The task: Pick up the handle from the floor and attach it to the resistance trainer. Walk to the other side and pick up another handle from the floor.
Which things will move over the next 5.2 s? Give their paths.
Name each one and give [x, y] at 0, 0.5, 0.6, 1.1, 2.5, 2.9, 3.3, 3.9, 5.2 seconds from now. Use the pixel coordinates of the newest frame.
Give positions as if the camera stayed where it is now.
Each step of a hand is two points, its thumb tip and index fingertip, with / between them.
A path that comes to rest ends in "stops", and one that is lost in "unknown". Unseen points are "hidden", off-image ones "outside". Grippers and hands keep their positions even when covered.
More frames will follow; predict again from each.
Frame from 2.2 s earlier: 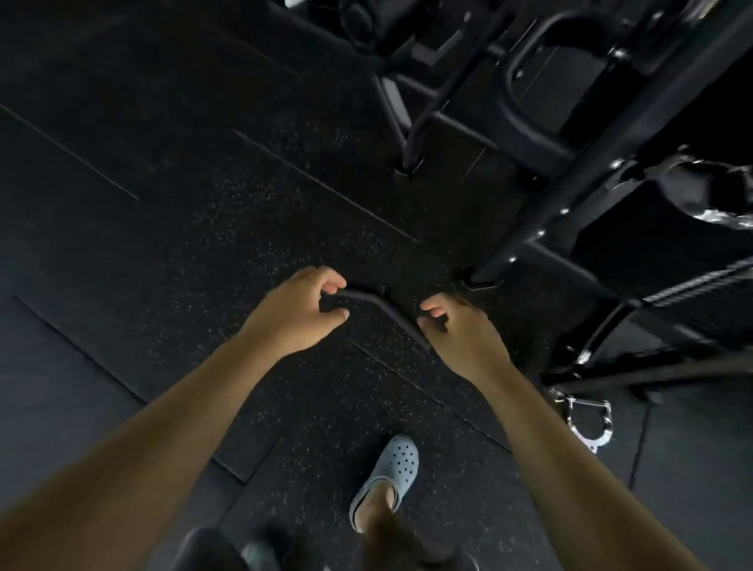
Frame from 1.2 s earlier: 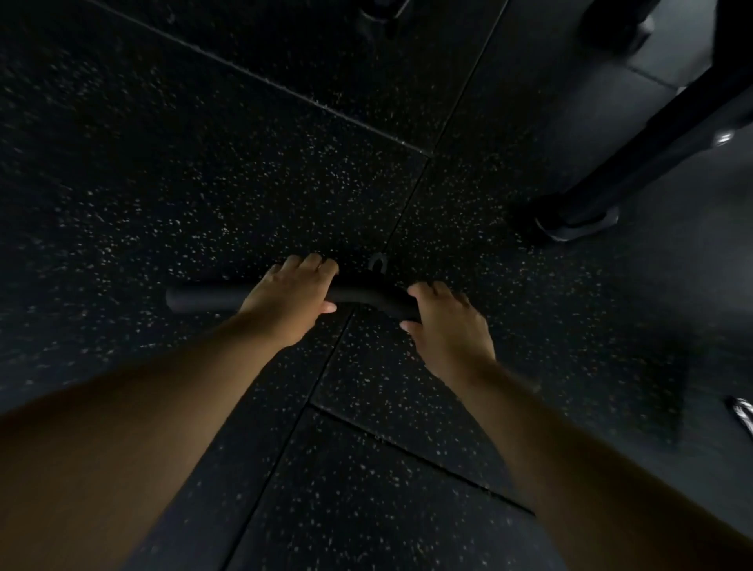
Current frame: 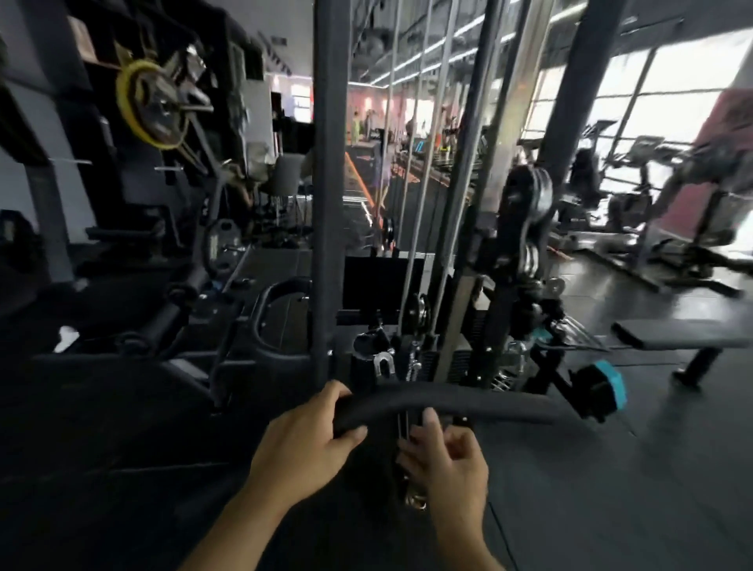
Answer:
black angled bar handle: [391, 398] [664, 402] [657, 395] [603, 381] [570, 384] [571, 401] [587, 394] [587, 394] hidden
silver cable carabiner: hidden [539, 363] [539, 363] [517, 358] [519, 358] [537, 363] [533, 362] [570, 361] hidden
left hand: [370, 425]/[358, 399] [569, 419]/[555, 389] [560, 394]/[548, 371] [533, 354]/[511, 350] [519, 359]/[502, 341] [536, 370]/[521, 354] [529, 374]/[508, 352] [726, 402]/[723, 399] unknown
right hand: [428, 413]/[428, 437] [605, 389]/[568, 398] [607, 388]/[579, 394] [562, 382]/[541, 389] [524, 387]/[511, 409] [524, 411]/[503, 421] [531, 409]/[513, 422] outside unknown

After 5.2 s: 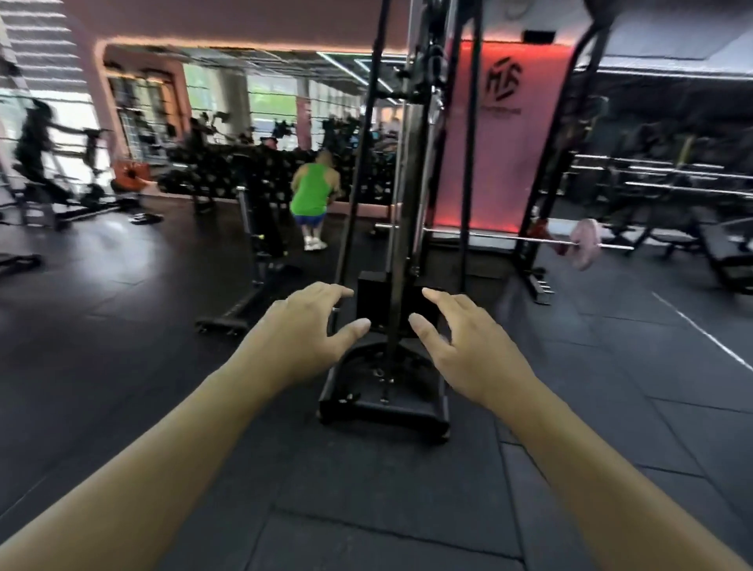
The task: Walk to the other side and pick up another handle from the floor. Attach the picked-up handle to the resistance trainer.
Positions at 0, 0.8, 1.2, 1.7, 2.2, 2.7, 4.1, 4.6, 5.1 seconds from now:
black straight bar handle: hidden [527, 439] [527, 439] [527, 439] [528, 440] [582, 371] [439, 186] [439, 134] [435, 129]
left hand: [369, 320]/[353, 290] [562, 311]/[561, 312] [556, 324]/[558, 322] [531, 404]/[535, 401] [521, 439]/[525, 433] [579, 371]/[576, 362] [434, 189]/[428, 177] [426, 88]/[421, 98] [444, 98]/[429, 99]
right hand: [415, 314]/[423, 285] [607, 322]/[611, 320] [595, 335]/[599, 337] [554, 418]/[558, 420] [532, 450]/[538, 448] [596, 388]/[600, 378] [445, 177]/[433, 184] [446, 125]/[436, 132] [445, 116]/[436, 129]

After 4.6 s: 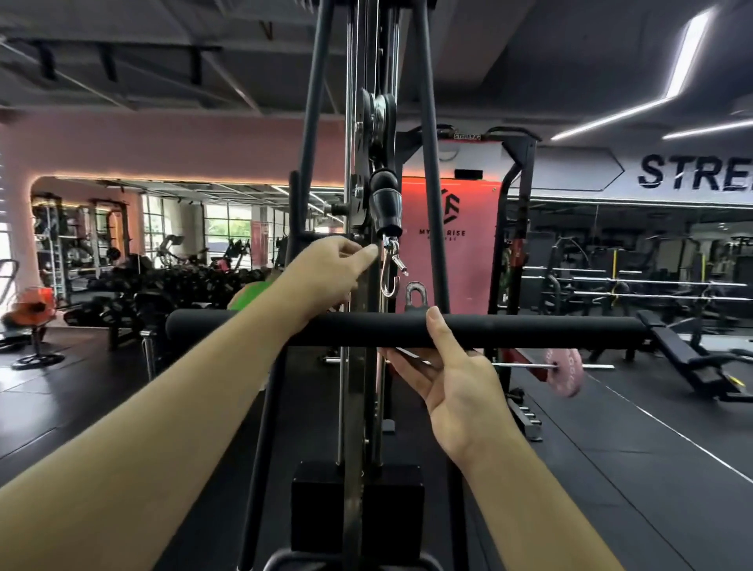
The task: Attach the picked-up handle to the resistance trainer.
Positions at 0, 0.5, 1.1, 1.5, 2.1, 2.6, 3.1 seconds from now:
black straight bar handle: [413, 330] [402, 314] [393, 307] [387, 301] [393, 347] [387, 342] [380, 341]
silver cable carabiner: [389, 276] [392, 271] [391, 265] [383, 266] [391, 296] [382, 294] [381, 289]
left hand: [377, 244]/[369, 257] [413, 257]/[383, 253] [406, 265]/[393, 256] [402, 267]/[388, 256] [406, 275]/[393, 283] [386, 285]/[382, 282] [350, 344]/[346, 320]
right hand: [427, 315]/[407, 324] [420, 294]/[403, 311] [403, 287]/[393, 306] [397, 281]/[391, 300] [400, 333]/[387, 340] [392, 343]/[383, 357] [391, 339]/[395, 313]

